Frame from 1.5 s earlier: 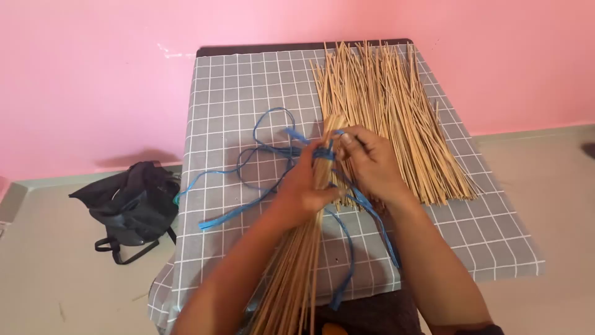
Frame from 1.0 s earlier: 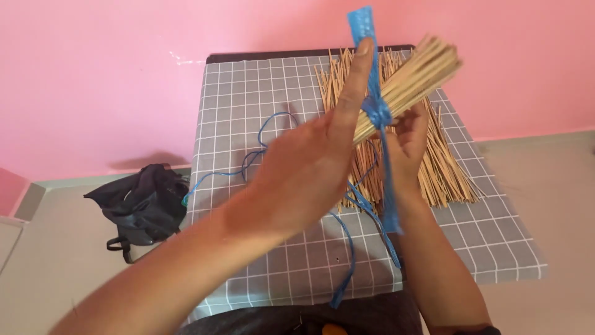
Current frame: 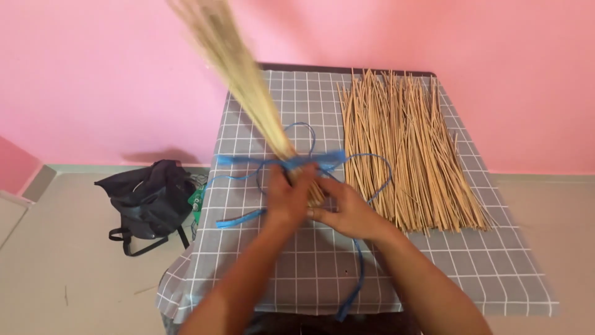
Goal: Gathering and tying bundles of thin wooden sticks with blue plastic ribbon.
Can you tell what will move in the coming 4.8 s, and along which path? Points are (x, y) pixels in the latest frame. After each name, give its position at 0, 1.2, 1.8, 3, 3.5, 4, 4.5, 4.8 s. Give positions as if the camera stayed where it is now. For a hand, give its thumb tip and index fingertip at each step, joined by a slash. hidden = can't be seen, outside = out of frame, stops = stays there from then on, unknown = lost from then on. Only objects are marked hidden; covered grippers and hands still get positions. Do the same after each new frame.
stick bundle tied with blue ribbon: (256, 102) (242, 121) (282, 144) (314, 114) (260, 130) (243, 127) (245, 138) (245, 138)
loose blue plastic ribbons: (339, 177) (328, 182) (338, 185) (370, 198) (366, 187) (357, 190) (352, 191) (350, 188)
left hand: (309, 178)/(294, 165) (267, 183)/(273, 174) (296, 196)/(287, 205) (322, 167)/(338, 165) (273, 211)/(268, 191) (247, 195)/(227, 170) (264, 190)/(224, 153) (314, 197)/(302, 171)
right hand: (303, 212)/(302, 185) (298, 209)/(306, 191) (299, 223)/(288, 195) (380, 184)/(366, 154) (427, 137)/(458, 122) (395, 142)/(437, 117) (380, 148)/(386, 128) (355, 207)/(340, 215)

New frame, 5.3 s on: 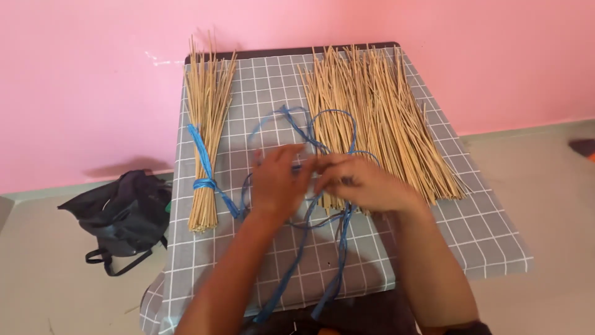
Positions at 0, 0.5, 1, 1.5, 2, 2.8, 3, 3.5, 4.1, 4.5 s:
untied bunch of thin wooden sticks: hidden hidden hidden hidden (421, 133) (421, 131) (425, 122) (404, 126) (404, 107) (413, 107)
left hand: (314, 161)/(304, 149) (298, 170)/(285, 157) (301, 172)/(289, 161) (300, 174)/(290, 162) (300, 173)/(290, 161) (299, 172)/(290, 161) (299, 173)/(290, 160) (300, 173)/(290, 161) (341, 197)/(325, 160) (408, 138)/(385, 125)
right hand: (326, 187)/(319, 190) (437, 138)/(455, 118) (408, 156)/(432, 120) (409, 151)/(428, 123) (399, 147)/(423, 128) (411, 137)/(417, 125) (425, 139)/(426, 134) (406, 136)/(413, 142) (399, 129)/(405, 131) (404, 119)/(412, 125)

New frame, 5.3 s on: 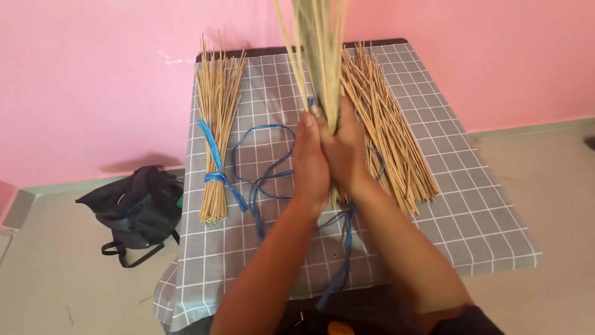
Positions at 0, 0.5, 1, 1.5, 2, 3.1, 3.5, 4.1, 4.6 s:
untied bunch of thin wooden sticks: (325, 84) (295, 91) (247, 97) (248, 102) (297, 104) (324, 90) (307, 99) (298, 101) (270, 113)
left hand: (310, 117)/(316, 108) (316, 124)/(315, 115) (289, 95)/(294, 108) (290, 103)/(298, 117) (321, 142)/(319, 155) (325, 159)/(318, 162) (325, 164)/(306, 157) (317, 150)/(316, 148) (306, 149)/(309, 144)
right hand: (324, 113)/(320, 108) (312, 122)/(309, 97) (350, 134)/(328, 116) (337, 172)/(326, 166) (337, 145)/(329, 140) (278, 91)/(285, 69) (264, 131)/(283, 99) (388, 122)/(396, 125) (382, 136)/(390, 140)

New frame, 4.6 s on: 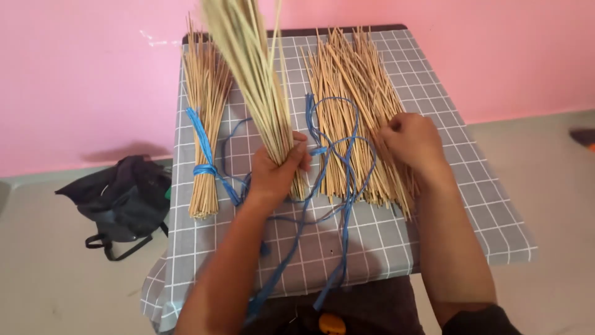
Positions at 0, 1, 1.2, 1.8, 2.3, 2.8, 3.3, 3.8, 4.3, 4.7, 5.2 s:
untied bunch of thin wooden sticks: (263, 102) (354, 115) (353, 106) (299, 95) (285, 103) (285, 100) (270, 102) (283, 103) (303, 103) (306, 96) (289, 103)
left hand: (303, 141)/(306, 136) (347, 204)/(350, 196) (343, 193)/(336, 180) (309, 152)/(301, 148) (307, 144)/(306, 141) (307, 147)/(306, 144) (304, 146)/(307, 143) (316, 151)/(320, 145) (312, 162)/(313, 140) (308, 155)/(296, 150) (304, 145)/(294, 155)
right hand: (381, 128)/(388, 132) (333, 146)/(317, 98) (299, 132)/(300, 105) (322, 114)/(323, 82) (375, 142)/(385, 143) (375, 143)/(378, 120) (400, 105)/(406, 74) (307, 127)/(307, 108) (256, 139)/(262, 126) (303, 134)/(314, 75) (388, 133)/(398, 130)

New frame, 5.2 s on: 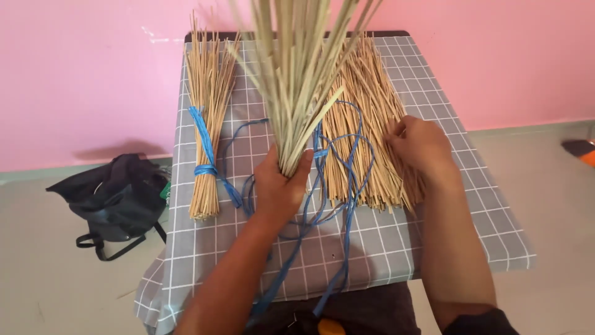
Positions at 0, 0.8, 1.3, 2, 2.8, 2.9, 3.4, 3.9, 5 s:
loose blue plastic ribbons: (323, 177) (323, 177) (323, 177) (323, 177) (323, 177) (323, 177) (323, 177) (323, 177) (309, 175)
untied bunch of thin wooden sticks: (294, 107) (253, 105) (294, 115) (310, 121) (332, 112) (332, 114) (317, 116) (310, 109) (133, 110)
left hand: (308, 149)/(298, 159) (293, 144)/(293, 144) (320, 162)/(323, 163) (336, 171)/(339, 169) (326, 193)/(303, 192) (315, 183)/(303, 173) (313, 180)/(306, 141) (309, 173)/(304, 157) (234, 132)/(227, 125)
right hand: (389, 139)/(398, 136) (401, 131)/(396, 104) (354, 140)/(359, 118) (330, 154)/(338, 134) (281, 142)/(276, 126) (276, 136)/(278, 127) (273, 150)/(269, 117) (254, 154)/(267, 118) (303, 188)/(291, 189)

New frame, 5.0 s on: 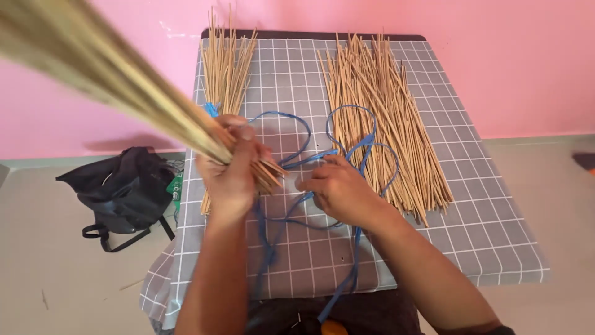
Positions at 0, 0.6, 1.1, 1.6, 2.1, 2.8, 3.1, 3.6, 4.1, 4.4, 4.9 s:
loose blue plastic ribbons: (321, 177) (330, 177) (342, 185) stops
untied bunch of thin wooden sticks: (153, 102) (269, 103) (344, 100) (333, 96) (298, 108) (300, 107) (301, 108) (301, 111) (340, 111) (338, 97) (288, 104)
left hand: (251, 130)/(244, 122) (314, 154)/(309, 154) (317, 176)/(314, 164) (318, 165)/(307, 155) (326, 165)/(327, 156) (326, 169)/(330, 160) (328, 165)/(328, 162) (330, 156)/(333, 164) (346, 208)/(345, 193) (327, 174)/(315, 155) (314, 155)/(317, 147)
right hand: (314, 189)/(302, 190) (344, 153)/(333, 129) (284, 178)/(308, 110) (294, 123)/(308, 107) (423, 110)/(424, 115) (414, 131)/(411, 133) (413, 117)/(409, 122) (331, 147)/(332, 150) (293, 164)/(285, 110) (285, 117)/(286, 101) (396, 99)/(386, 92)

